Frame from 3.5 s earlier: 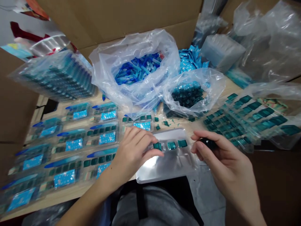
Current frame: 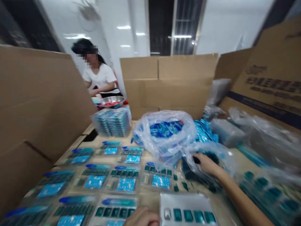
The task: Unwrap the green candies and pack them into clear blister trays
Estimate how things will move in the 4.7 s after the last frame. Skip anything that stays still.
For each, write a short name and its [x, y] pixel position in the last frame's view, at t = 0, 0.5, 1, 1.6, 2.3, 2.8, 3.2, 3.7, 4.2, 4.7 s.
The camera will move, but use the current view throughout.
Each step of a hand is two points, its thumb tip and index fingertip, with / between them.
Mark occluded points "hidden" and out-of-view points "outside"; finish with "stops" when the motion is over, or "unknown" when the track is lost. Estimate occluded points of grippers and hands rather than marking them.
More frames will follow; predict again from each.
clear blister tray: [187, 212] [187, 212] [187, 212] [187, 212] [187, 212] [187, 212] [180, 217] [186, 224] stops
green square candy: hidden hidden [208, 166] [189, 210] [169, 209] [158, 208] [162, 210] [166, 212] [165, 213] [164, 211]
green square candy: [177, 215] [177, 215] [177, 215] [177, 215] [177, 215] [175, 214] [174, 213] [172, 212] stops
green square candy: [210, 217] [210, 217] [210, 217] [210, 217] [210, 217] [210, 217] [210, 217] [204, 214] stops

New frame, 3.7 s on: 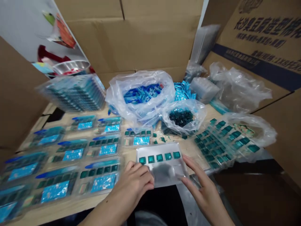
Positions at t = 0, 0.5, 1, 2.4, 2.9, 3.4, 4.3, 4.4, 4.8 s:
clear blister tray: [161, 164] [160, 165] [159, 164] [147, 107] stops
green square candy: [142, 161] [142, 161] [141, 160] hidden [136, 109] stops
green square candy: [151, 159] [150, 159] [149, 158] hidden [140, 106] stops
wrapped green candy: hidden hidden hidden hidden hidden [183, 117] [176, 122] [177, 121] [173, 121]
left hand: [155, 180]/[153, 189] [154, 179]/[153, 184] [153, 182]/[151, 191] [145, 112]/[147, 107] [127, 126]/[131, 121] [163, 121]/[167, 121] [178, 120]/[170, 121] [180, 121]/[169, 122] [174, 123]/[166, 125]
right hand: [183, 175]/[181, 158] [180, 181]/[178, 161] [184, 183]/[178, 166] [171, 119]/[172, 115] [170, 115]/[171, 112] [179, 108]/[178, 106] [183, 117]/[178, 116] [181, 118]/[177, 115] [177, 122]/[174, 115]

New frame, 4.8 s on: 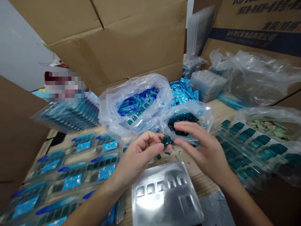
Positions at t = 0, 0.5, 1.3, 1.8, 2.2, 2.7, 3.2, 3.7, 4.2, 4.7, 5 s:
wrapped green candy: [166, 141] [167, 157] [167, 171] [169, 167] [177, 162] [177, 161] [175, 159] [181, 139] hidden hidden hidden
left hand: [167, 145]/[158, 146] [163, 157]/[161, 159] [162, 167]/[169, 164] [150, 145]/[146, 154] [162, 165]/[178, 165] [169, 161]/[174, 164] [165, 160]/[174, 162] [159, 147]/[167, 149] [160, 156]/[167, 153] [149, 154]/[155, 153] [160, 141]/[167, 136]
right hand: [174, 136]/[169, 128] [172, 162]/[168, 159] [171, 172]/[169, 167] [183, 163]/[182, 159] [185, 168]/[182, 153] [180, 166]/[179, 161] [178, 165]/[172, 164] [185, 140]/[178, 134] [168, 127]/[168, 121] [174, 121]/[174, 118] [180, 125]/[177, 124]

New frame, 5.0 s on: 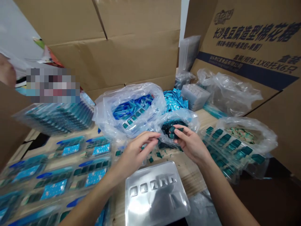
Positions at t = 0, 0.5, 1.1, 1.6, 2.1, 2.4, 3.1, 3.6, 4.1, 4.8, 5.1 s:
green square candy: hidden [161, 160] [124, 178] [129, 190] [133, 188] [133, 189] stops
green square candy: hidden hidden hidden hidden hidden [148, 173] [144, 182] [139, 184] hidden hidden hidden
handful of green candies: [173, 132] [169, 156] [165, 160] [165, 163] [163, 163] [158, 170] [161, 171] [168, 171] [153, 193] [155, 194] [167, 178]
left hand: [155, 142]/[161, 138] [158, 162]/[160, 156] [120, 181]/[124, 176] [121, 197]/[131, 192] [122, 202]/[135, 193] [132, 184]/[139, 178] [145, 189]/[144, 182] [136, 189]/[142, 183] [135, 184]/[141, 174] [133, 190]/[138, 183] [127, 188]/[135, 181]
right hand: [172, 128]/[169, 128] [160, 157]/[160, 149] [161, 161]/[162, 152] [159, 164]/[160, 156] [157, 167]/[157, 156] [149, 177]/[149, 165] [150, 176]/[151, 173] [157, 173]/[157, 172] [142, 190]/[134, 184] [143, 195]/[139, 202] [156, 178]/[154, 181]

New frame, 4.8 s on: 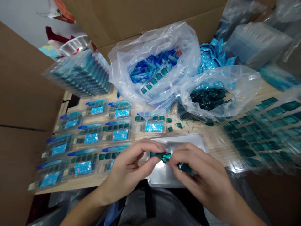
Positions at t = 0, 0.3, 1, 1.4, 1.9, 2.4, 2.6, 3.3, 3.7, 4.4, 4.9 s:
green square candy: hidden hidden hidden [189, 156] [180, 154] [178, 161] [184, 151] [177, 154] stops
handful of green candies: [185, 167] [204, 155] [196, 149] [199, 156] [202, 165] [212, 163] [215, 162] [201, 150] hidden hidden hidden
green square candy: hidden hidden hidden hidden hidden hidden hidden hidden [187, 158] [182, 167] [188, 153]
left hand: [159, 157]/[165, 153] [151, 153]/[160, 149] [166, 160]/[175, 155] [181, 163]/[188, 153] [170, 156]/[187, 151] [172, 157]/[184, 159] [166, 153]/[178, 146] [159, 151]/[170, 148] [181, 161]/[186, 155] [185, 168]/[173, 164] [183, 144]/[188, 148]
right hand: [170, 164]/[166, 170] [186, 151]/[184, 154] [192, 150]/[188, 138] [189, 157]/[184, 147] [185, 160]/[174, 149] [178, 161]/[169, 152] [185, 156]/[178, 148] [183, 151]/[173, 141] [189, 166]/[185, 132] [185, 170]/[186, 171] [193, 149]/[188, 151]

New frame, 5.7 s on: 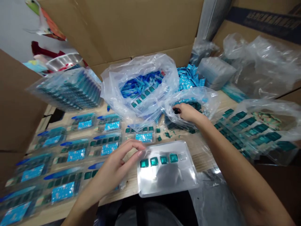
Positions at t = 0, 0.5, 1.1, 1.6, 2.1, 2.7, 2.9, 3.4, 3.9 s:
green square candy: hidden [188, 107] [171, 156] [170, 158] [163, 156] [182, 155] stops
left hand: [140, 149]/[145, 151] [139, 147]/[145, 148] [161, 154]/[170, 146] [162, 162]/[171, 159] [155, 154]/[164, 154] [157, 187]/[157, 195] [152, 188]/[158, 197] [150, 183]/[156, 192] [159, 185]/[158, 194]
right hand: [173, 110]/[173, 111] [186, 110]/[180, 113] [170, 163]/[157, 153] [168, 163]/[158, 149] [167, 163]/[157, 144] [188, 155]/[178, 151] [189, 159]/[175, 156] [203, 158]/[195, 148] [195, 180]/[188, 152]

